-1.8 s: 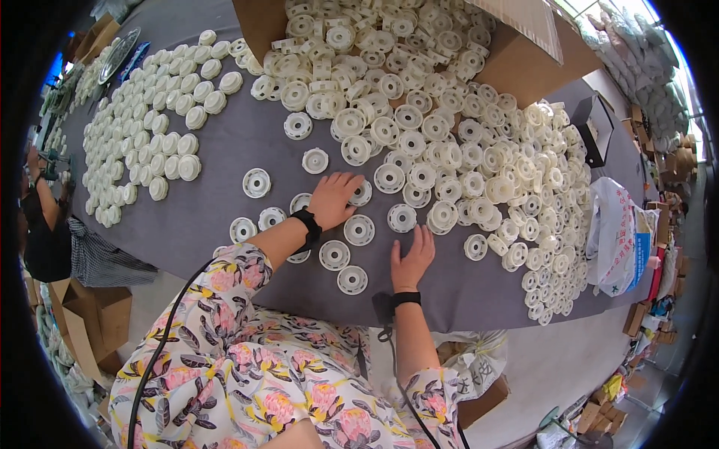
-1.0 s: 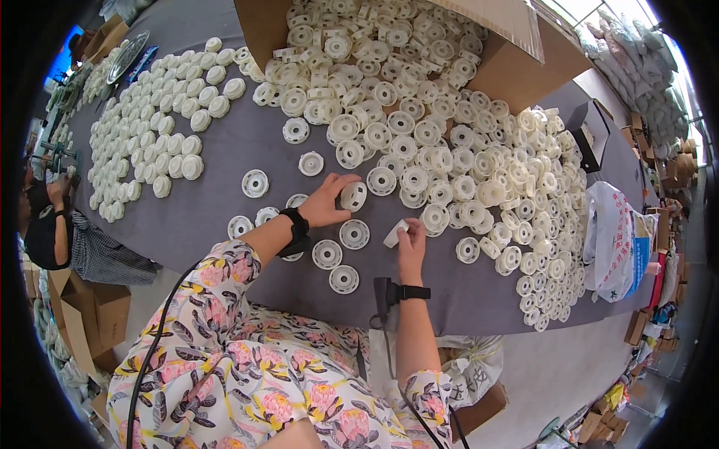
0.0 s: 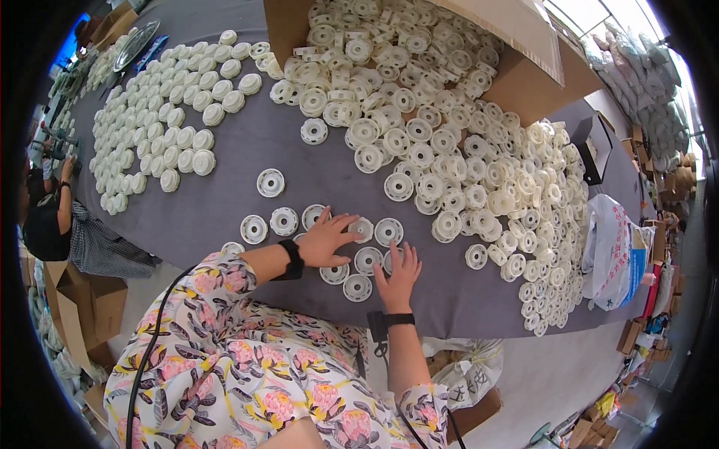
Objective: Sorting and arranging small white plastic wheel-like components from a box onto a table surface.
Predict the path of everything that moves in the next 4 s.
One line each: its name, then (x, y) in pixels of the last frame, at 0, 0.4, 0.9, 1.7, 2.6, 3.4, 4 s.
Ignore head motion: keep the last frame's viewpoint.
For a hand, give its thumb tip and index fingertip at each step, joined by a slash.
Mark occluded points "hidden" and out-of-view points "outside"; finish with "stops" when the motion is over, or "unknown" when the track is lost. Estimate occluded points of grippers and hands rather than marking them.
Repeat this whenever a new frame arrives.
white plastic wheel with small hub: (359, 230) (380, 253) stops
white plastic wheel: (271, 183) (281, 210) (318, 242) stops
white plastic wheel: (254, 229) (257, 227) (261, 225) (283, 236) stops
white plastic wheel: (284, 221) (284, 221) (284, 221) (289, 248) (290, 270) stops
white plastic wheel: (316, 218) (316, 218) (316, 218) (316, 218) (347, 235) (348, 243) (348, 243)
left hand: (345, 262)/(359, 237) (285, 233)/(286, 194) (262, 274)/(263, 220) (285, 266)/(295, 242) (346, 256)/(365, 224) (391, 212)/(414, 185) (343, 200)/(357, 181)
right hand: (375, 265)/(392, 243) (401, 276)/(419, 260) (408, 273)/(428, 260) (404, 273)/(425, 260) (406, 274)/(427, 261) (408, 277)/(431, 267) (406, 276)/(431, 267)

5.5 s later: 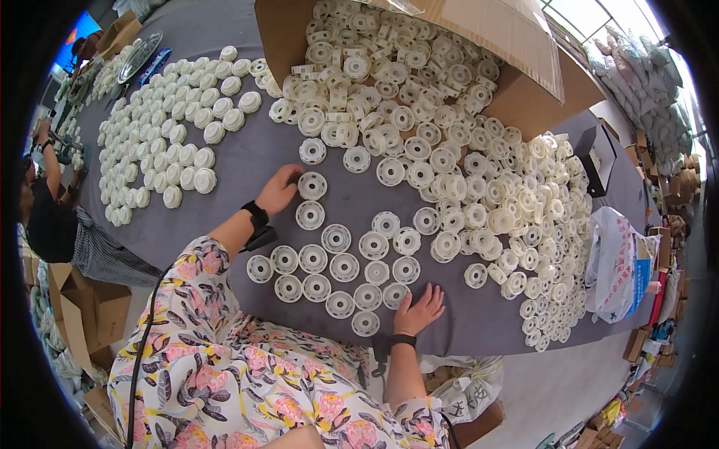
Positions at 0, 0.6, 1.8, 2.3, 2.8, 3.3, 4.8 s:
white plastic wheel: (312, 185) hidden (274, 195) stops
white plastic wheel: (312, 150) (312, 150) hidden (272, 169) (253, 185) (253, 185) hidden
left hand: (299, 187)/(306, 168) (316, 191)/(317, 172) (322, 140)/(327, 114) (280, 175)/(278, 154) (293, 136)/(295, 110) (266, 114)/(262, 106) (262, 208)/(271, 191)

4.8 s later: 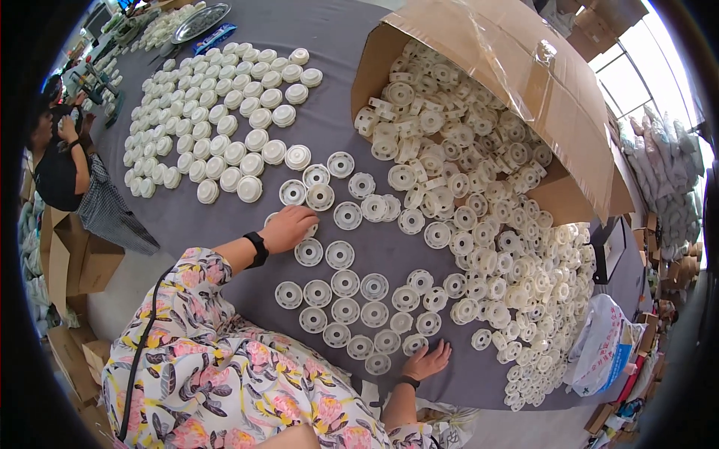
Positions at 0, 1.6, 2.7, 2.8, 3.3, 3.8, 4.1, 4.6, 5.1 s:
white plastic wheel: (340, 165) (340, 165) (340, 165) (365, 189) (373, 186) (373, 198) stops
white plastic wheel: hidden (413, 222) (413, 222) (413, 222) (413, 222) (413, 222) (411, 233) (402, 240) (406, 244)
left hand: (304, 233)/(318, 221) (373, 250)/(382, 240) (364, 218)/(378, 195) (358, 201)/(373, 174) (375, 200)/(373, 168) (390, 231)/(403, 214) (403, 243)/(421, 221) (377, 234)/(395, 221) (406, 294)/(429, 277)

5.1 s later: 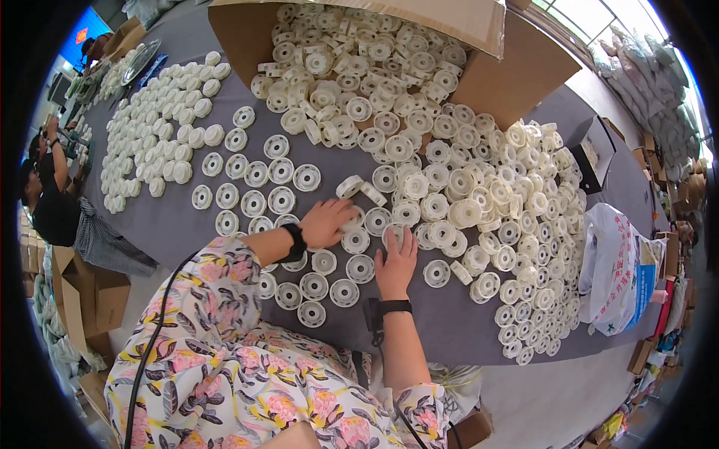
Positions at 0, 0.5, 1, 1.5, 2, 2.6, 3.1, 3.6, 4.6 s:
white plastic wheel: (395, 236) (404, 284) (410, 302) (397, 295) (398, 313) stops
white plastic wheel: hidden (355, 248) (393, 303) (370, 311) stops
white plastic wheel: hidden (377, 219) (377, 219) (377, 219) (371, 257) stops
white plastic wheel: hidden hidden hidden hidden hidden (376, 205) (372, 214) (358, 229) (358, 229)
white plastic wheel: hidden hidden hidden hidden hidden (384, 175) (375, 187) (357, 191) (336, 204)
white plastic wheel: hidden hidden hidden hidden hidden hidden hidden (374, 183) (356, 174)
left hand: (335, 236)/(356, 212) (343, 255)/(367, 239) (383, 310)/(397, 284) (357, 238)/(368, 209) (357, 271)/(371, 258) (368, 216)/(390, 189) (374, 216)/(382, 188) (359, 194)/(357, 180) (346, 187)/(340, 168)
right hand: (381, 252)/(390, 229) (393, 299)/(396, 285) (396, 311)/(413, 295) (369, 313)/(380, 293) (409, 309)/(428, 295) (403, 311)/(425, 298) (402, 310)/(424, 296) unknown

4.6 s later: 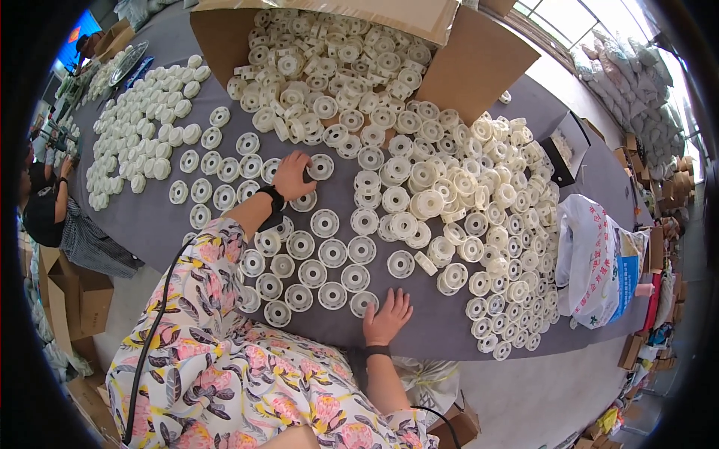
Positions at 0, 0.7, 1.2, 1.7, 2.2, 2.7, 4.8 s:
white plastic wheel: (320, 167) (296, 155) stops
white plastic wheel: (364, 221) (364, 221) (364, 221) (364, 221) (369, 240) (357, 246) (357, 246)
white plastic wheel: (366, 198) (366, 198) (352, 217) (361, 208) (344, 206) (347, 208) (351, 210)
left hand: (313, 182)/(307, 163) (341, 178)/(345, 159) (344, 228)/(367, 205) (350, 228)/(369, 216) (362, 249)/(373, 223) (343, 223)/(357, 205) (349, 190)/(351, 175)

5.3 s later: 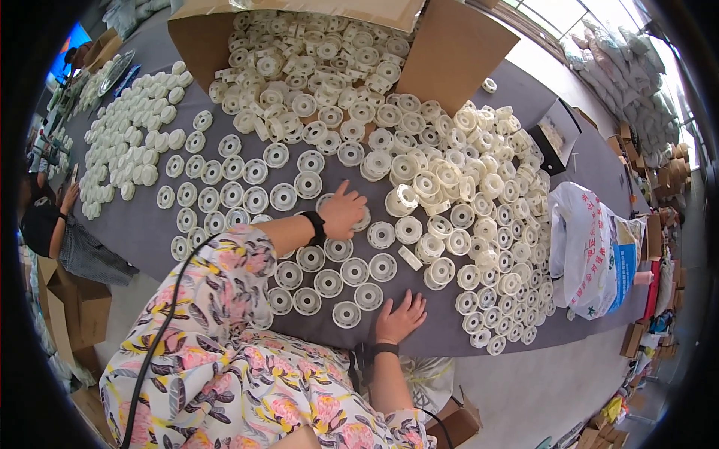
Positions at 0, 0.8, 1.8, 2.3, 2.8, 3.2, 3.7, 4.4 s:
white plastic wheel: (381, 235) (374, 235) (357, 195) stops
white plastic wheel: (358, 218) hidden (345, 215) (333, 213) (320, 210) stops
white plastic wheel: hidden hidden (374, 164) (380, 177) (360, 176) (340, 191) (335, 187) (336, 195)
white plastic wheel: hidden hidden hidden hidden (328, 143) (328, 143) (328, 143) (311, 142)
left hand: (349, 231)/(358, 216) (366, 245)/(379, 213) (339, 228)/(344, 213) (376, 195)/(388, 170) (364, 173)/(354, 169) (329, 188)/(335, 179) (342, 182)/(345, 168) (306, 154)/(312, 137)

